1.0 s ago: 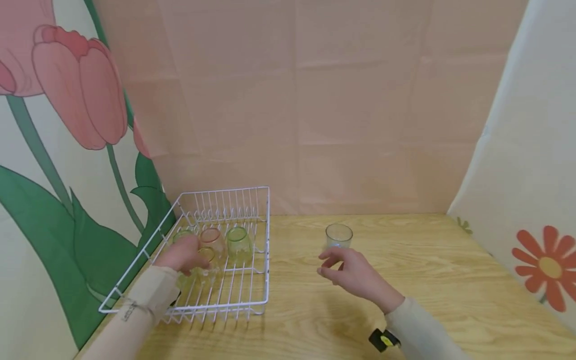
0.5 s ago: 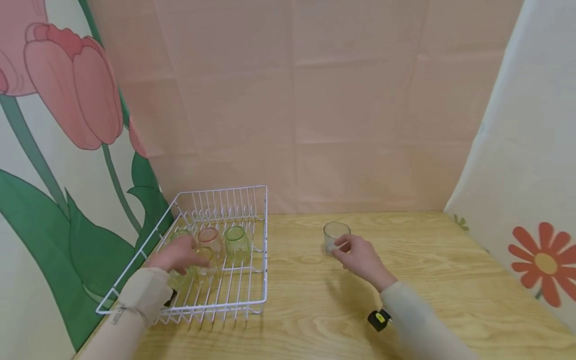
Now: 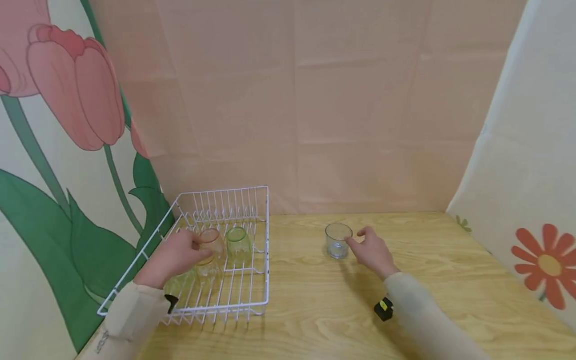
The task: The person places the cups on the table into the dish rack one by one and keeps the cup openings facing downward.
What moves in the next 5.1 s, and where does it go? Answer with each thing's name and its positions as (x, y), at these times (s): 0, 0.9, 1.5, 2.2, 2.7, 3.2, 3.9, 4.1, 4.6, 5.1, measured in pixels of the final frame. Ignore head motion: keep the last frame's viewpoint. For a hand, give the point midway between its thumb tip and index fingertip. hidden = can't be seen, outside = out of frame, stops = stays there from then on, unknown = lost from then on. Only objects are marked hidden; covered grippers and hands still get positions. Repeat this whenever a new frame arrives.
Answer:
clear blue-gray glass cup: (338, 241) (337, 241) (337, 244) (327, 247) (314, 253) (308, 261) (308, 263) (308, 264) stops
left hand: (223, 253) (231, 239) (242, 256) (274, 253) (307, 251) (316, 251) (312, 255) (313, 258) (314, 265) (315, 270)
right hand: (366, 236) (364, 235) (363, 239) (352, 242) (339, 248) (332, 255) (332, 249) stops

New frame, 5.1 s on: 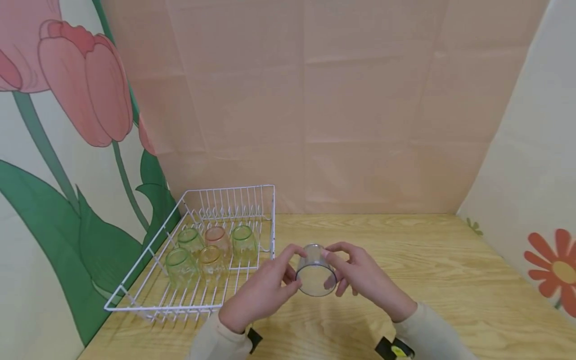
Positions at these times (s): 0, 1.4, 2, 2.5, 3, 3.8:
clear blue-gray glass cup: (316, 270) (314, 269) (313, 275) (307, 279) (285, 260) (243, 251)
left hand: (321, 271) (320, 263) (321, 261) (325, 268) (299, 248) (254, 251)
right hand: (338, 250) (335, 256) (331, 265) (326, 274) (332, 265) (338, 260)

